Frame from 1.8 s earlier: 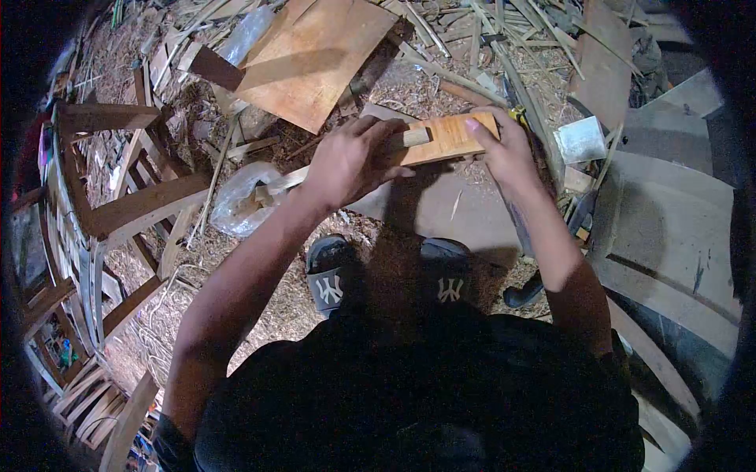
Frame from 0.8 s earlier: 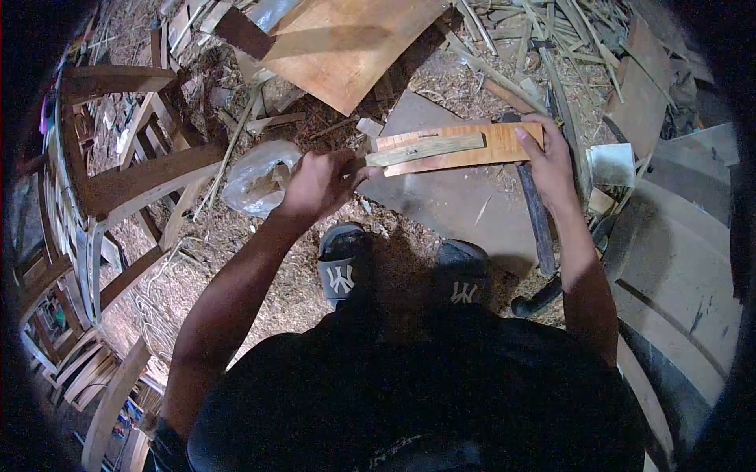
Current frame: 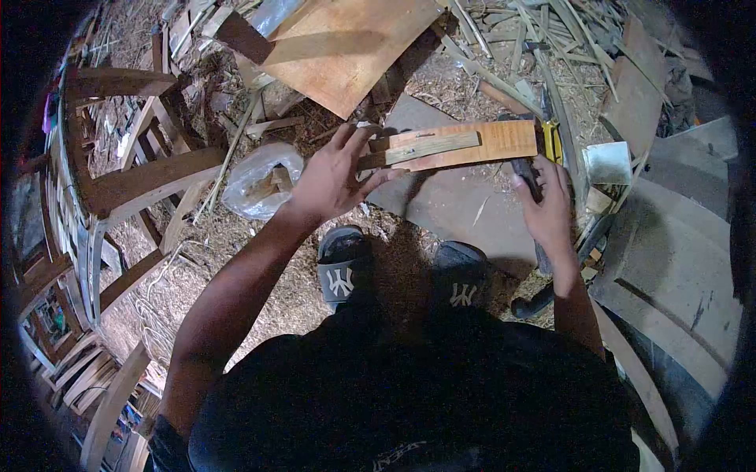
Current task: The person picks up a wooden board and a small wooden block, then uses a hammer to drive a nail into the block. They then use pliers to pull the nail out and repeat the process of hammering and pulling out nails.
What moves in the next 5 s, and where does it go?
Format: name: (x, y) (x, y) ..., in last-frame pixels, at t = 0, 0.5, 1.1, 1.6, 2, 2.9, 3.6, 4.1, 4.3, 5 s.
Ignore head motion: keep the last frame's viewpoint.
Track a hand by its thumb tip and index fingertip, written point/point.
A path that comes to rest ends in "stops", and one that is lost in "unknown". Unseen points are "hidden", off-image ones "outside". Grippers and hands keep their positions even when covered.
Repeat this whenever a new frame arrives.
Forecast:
orange wooden board with nailed wood strip: (451, 144) (453, 144) (455, 148) (463, 155) (462, 154) (463, 154) (466, 155) (464, 152) (459, 155) (454, 160)
pliers with yellow-green handles: (550, 136) (551, 136) (574, 132) (462, 211) (464, 204) (481, 192) (473, 195) (485, 182) (501, 179) (489, 152)
left hand: (389, 169)/(374, 130) (398, 180)/(388, 130) (392, 178)/(388, 129) (386, 181)/(383, 133) (386, 181)/(381, 134) (395, 172)/(408, 128) (393, 173)/(412, 128) (397, 170)/(410, 125) (390, 168)/(406, 120) (387, 176)/(398, 129)
right hand: (523, 173)/(535, 156) (548, 152)/(559, 138) (577, 158)/(573, 158) (486, 229)/(461, 217) (487, 208)/(463, 207) (500, 190)/(471, 192) (486, 198)/(444, 212) (486, 196)/(480, 197) (504, 194)/(504, 183) (514, 163)/(503, 140)

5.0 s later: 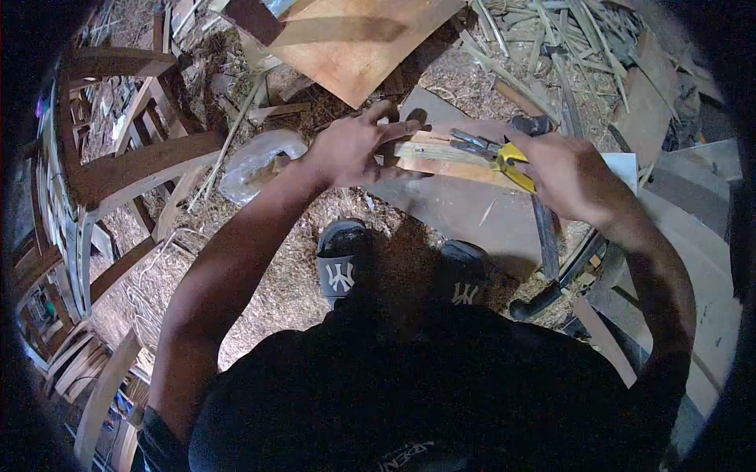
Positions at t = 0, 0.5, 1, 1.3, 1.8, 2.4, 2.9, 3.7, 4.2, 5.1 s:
orange wooden board with nailed wood strip: (468, 159) (469, 160) (467, 157) (470, 162) (469, 162) (454, 157) (451, 156) (449, 156) (448, 157) (476, 149)
pliers with yellow-green handles: (506, 155) (500, 150) (496, 148) (498, 155) (494, 159) (460, 128) (483, 150) (475, 146) (471, 162) (476, 170)
left hand: (397, 171)/(411, 122) (411, 174)/(417, 124) (409, 170)/(417, 124) (414, 173)/(422, 125) (412, 171)/(424, 123) (408, 173)/(412, 129) (410, 172)/(415, 128) (408, 173)/(411, 130) (411, 172)/(412, 129) (435, 176)/(422, 130)
right hand: (530, 168)/(521, 143) (504, 159)/(503, 137) (499, 156)/(502, 153) (496, 160)/(503, 150) (482, 160)/(503, 160) (454, 139)/(479, 131) (471, 172)/(499, 153) (464, 162)/(500, 149) (470, 188)/(487, 155) (474, 203)/(491, 184)

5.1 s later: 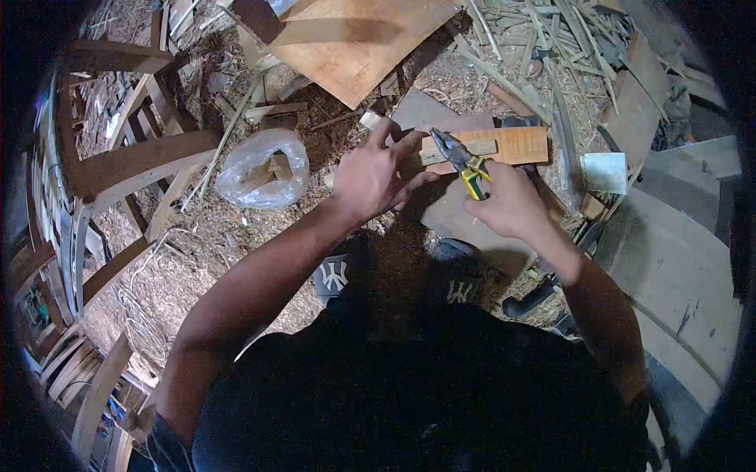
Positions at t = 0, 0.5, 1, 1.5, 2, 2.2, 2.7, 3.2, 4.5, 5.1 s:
orange wooden board with nailed wood strip: (470, 149) (470, 149) (468, 148) (469, 149) (471, 162) (471, 162) (470, 164) (472, 165) (485, 129) (478, 131)
pliers with yellow-green handles: (470, 169) (466, 166) (465, 164) (470, 167) (478, 180) (480, 180) (485, 180) (483, 182) (576, 177) (556, 170)
left hand: (431, 175)/(418, 130) (433, 178)/(418, 135) (430, 176)/(418, 132) (430, 176)/(419, 131) (425, 178)/(429, 129) (421, 177)/(432, 128) (423, 177)/(434, 129) (428, 178)/(434, 128) (440, 163)/(422, 115) (411, 163)/(385, 123)
right hand: (469, 201)/(485, 183) (470, 188)/(486, 162) (471, 181)/(486, 162) (479, 188)/(488, 171) (480, 201)/(483, 194) (482, 206)/(486, 201) (482, 210)/(489, 206) (479, 212)/(482, 201) (559, 186)/(553, 173) (560, 182)/(563, 177)

